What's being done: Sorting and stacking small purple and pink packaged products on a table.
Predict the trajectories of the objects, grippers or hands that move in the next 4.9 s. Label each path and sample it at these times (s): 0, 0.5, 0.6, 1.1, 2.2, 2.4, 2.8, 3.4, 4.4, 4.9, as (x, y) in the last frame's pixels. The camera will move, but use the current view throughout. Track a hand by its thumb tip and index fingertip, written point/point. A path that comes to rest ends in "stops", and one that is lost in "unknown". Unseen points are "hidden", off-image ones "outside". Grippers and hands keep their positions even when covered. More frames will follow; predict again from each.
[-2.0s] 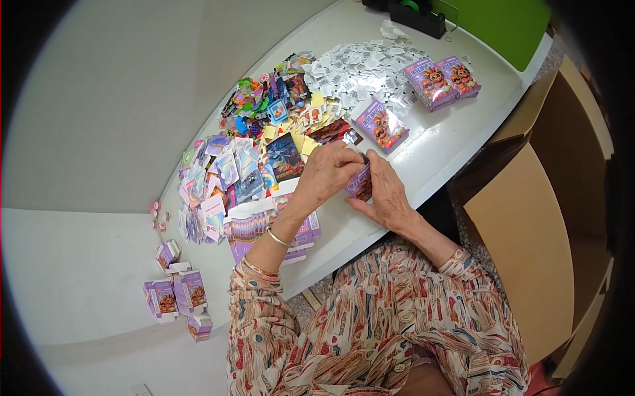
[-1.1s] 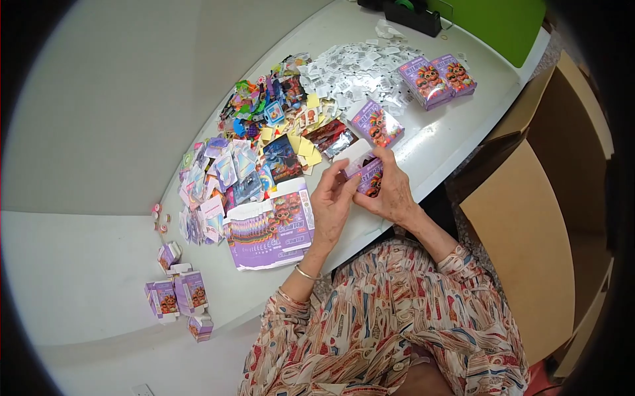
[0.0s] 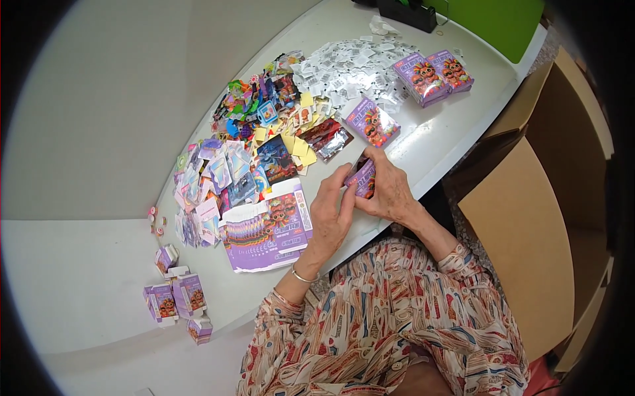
purple printed product box: (364, 177) (362, 179) (361, 178) (366, 178) (423, 138) (411, 139) stops
purple printed product box: (372, 122) (372, 122) (372, 122) (372, 122) (370, 129) (347, 159) (363, 173) (364, 180) (364, 185) (375, 203)
left hand: (354, 189)/(351, 171) (353, 176)/(354, 167) (350, 176)/(350, 166) (351, 186)/(353, 168) (376, 156)/(360, 107) (358, 183)/(348, 147) (369, 195)/(379, 178) (313, 186)/(301, 163) (303, 116)/(297, 113) (296, 117)/(297, 110)
right hand: (353, 191)/(366, 151) (356, 196)/(368, 145) (357, 197)/(367, 146) (356, 195)/(370, 147) (403, 142)/(437, 110) (384, 148)/(414, 111) (360, 188)/(380, 151) (357, 195)/(375, 152) (353, 204)/(375, 159) (350, 221)/(382, 173)

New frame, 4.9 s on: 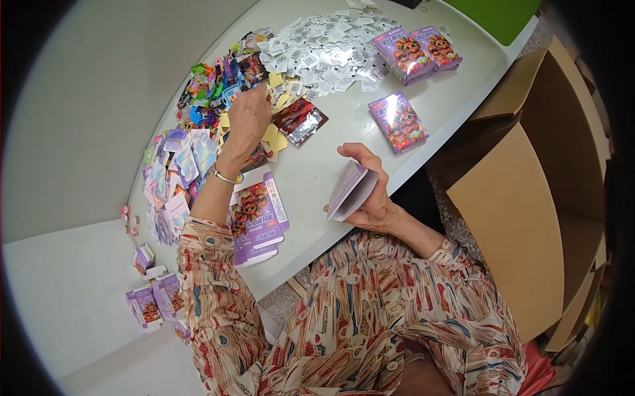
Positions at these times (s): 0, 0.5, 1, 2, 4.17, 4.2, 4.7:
purple printed product box: (353, 192) (339, 171) (333, 170) (327, 165) (334, 158) stops
small yellow-backed sticker: hidden (258, 85) (327, 80) (342, 67) hidden hidden hidden
small blue square toy: (231, 95) (231, 95) (231, 95) (231, 95) (236, 91) (234, 90) (213, 103)
left hand: (262, 99)/(263, 92) (250, 89)/(253, 80) (316, 73)/(318, 66) (330, 60)/(336, 54) (251, 90)/(239, 91) (250, 89)/(235, 90) (213, 100)/(209, 104)
right hand: (325, 211)/(359, 158) (329, 194)/(348, 142) (328, 188)/(342, 142) (325, 188)/(340, 143) (326, 177)/(347, 132) stops

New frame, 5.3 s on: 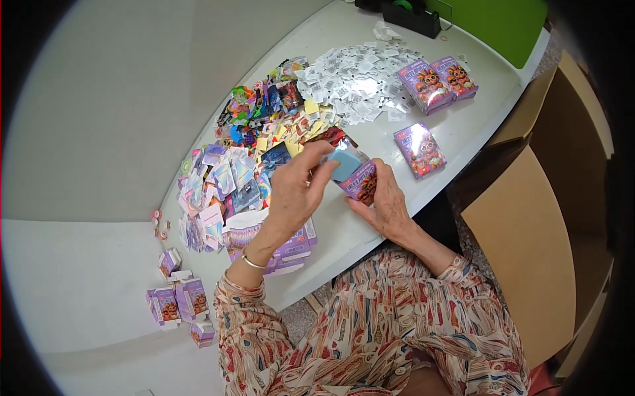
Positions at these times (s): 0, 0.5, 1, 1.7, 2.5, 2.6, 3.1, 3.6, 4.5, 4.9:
purple printed product box: (361, 182) (360, 182) (360, 182) (365, 182) (389, 192) (377, 199) (383, 187) (385, 182) (365, 185) (362, 194)
dark printed foil packet: (291, 95) (291, 95) (292, 93) (284, 106) (331, 164) (343, 172) (351, 183) (362, 185) (336, 178) (337, 188)
left hand: (334, 167)/(331, 152) (308, 131)/(306, 123) (277, 98)/(273, 97) (265, 110)/(263, 105) (310, 170)/(309, 161) (319, 176)/(317, 167) (346, 190)/(349, 181) (349, 188)/(348, 184) (311, 190)/(313, 184) (315, 189)/(316, 180)
right hand: (353, 200)/(373, 159) (354, 201)/(375, 159) (354, 201)/(373, 160) (355, 204)/(376, 158) (376, 210)/(384, 159) (369, 215)/(374, 166) (378, 200)/(372, 161) (379, 195)/(375, 158) (364, 200)/(375, 161) (360, 211)/(367, 170)

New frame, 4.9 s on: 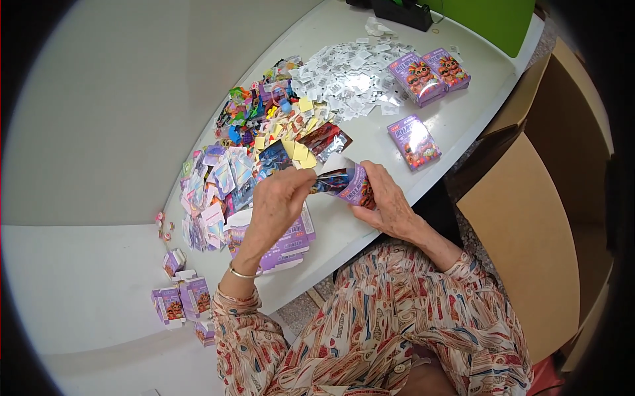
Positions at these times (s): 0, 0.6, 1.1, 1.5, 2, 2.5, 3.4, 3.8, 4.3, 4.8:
dark printed foil packet: (332, 181) (349, 169) hidden hidden hidden hidden hidden hidden hidden hidden
left hand: (311, 183)/(311, 175) (343, 177)/(347, 164) (317, 188)/(312, 170) (350, 199)/(339, 177) (355, 195)/(356, 178) (351, 178)/(351, 167) (355, 186)/(356, 169) (355, 186)/(355, 172) (355, 172)/(357, 164) (356, 169)/(359, 167)

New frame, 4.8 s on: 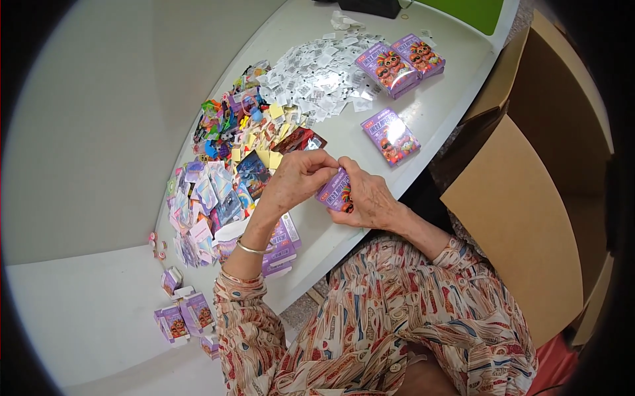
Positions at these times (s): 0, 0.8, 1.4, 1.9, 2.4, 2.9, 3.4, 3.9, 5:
purple printed product box: (390, 137) (390, 137) (390, 144) (390, 149) (395, 146) (405, 79) (426, 58) hidden hidden
purple printed product box: (337, 191) (343, 195) (388, 137) (393, 141) (393, 139) (394, 71) (422, 50) (412, 45) hidden
purple printed product box: (386, 67) (386, 67) (386, 67) (386, 67) (386, 67) (384, 66) (383, 65) (381, 63) (424, 39)
left hand: (332, 173)/(335, 170) (335, 186)/(334, 169) (377, 116)/(376, 110) (379, 131)/(371, 120) (414, 162)/(377, 111) (415, 102)/(379, 32) (433, 80)/(412, 21) (393, 85)/(366, 32) (429, 83)/(385, 23)
right hand: (334, 210)/(341, 159) (330, 206)/(338, 159) (371, 184)/(421, 139) (384, 163)/(420, 126) (386, 174)/(422, 128) (382, 190)/(421, 136) (377, 192)/(407, 139) unknown

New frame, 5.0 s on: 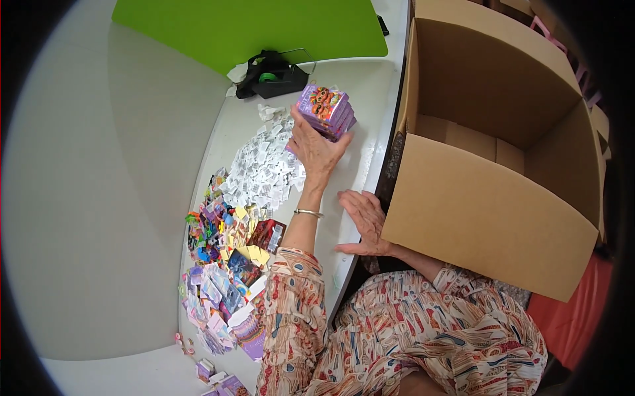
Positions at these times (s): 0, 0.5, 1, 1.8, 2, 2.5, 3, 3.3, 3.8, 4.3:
red and silver foil packet: (268, 236) (268, 236) (268, 236) (268, 236) (268, 236) (248, 232) (236, 231) stops
unfolded purple carton with white flaps: (270, 305) (270, 305) (270, 305) (270, 305) (270, 305) (270, 305) (273, 306) (277, 283) (295, 253) (304, 259)
left hand: (350, 135)/(290, 105) (343, 138)/(300, 101) (345, 142)/(297, 104) (304, 196)/(258, 159) (276, 243)/(243, 215) (230, 239)/(228, 235) (278, 302)/(263, 293) (270, 268)/(264, 270) (288, 262)/(272, 249) (299, 265)/(290, 251)
right hand: (340, 247)/(343, 198) (340, 247)/(343, 199) (340, 247)/(342, 200) (345, 242)/(343, 195) (340, 236)/(339, 193) (322, 240)/(317, 209) (316, 270)/(301, 248) (300, 302)/(284, 258) (306, 271)/(303, 225) (309, 279)/(308, 240)

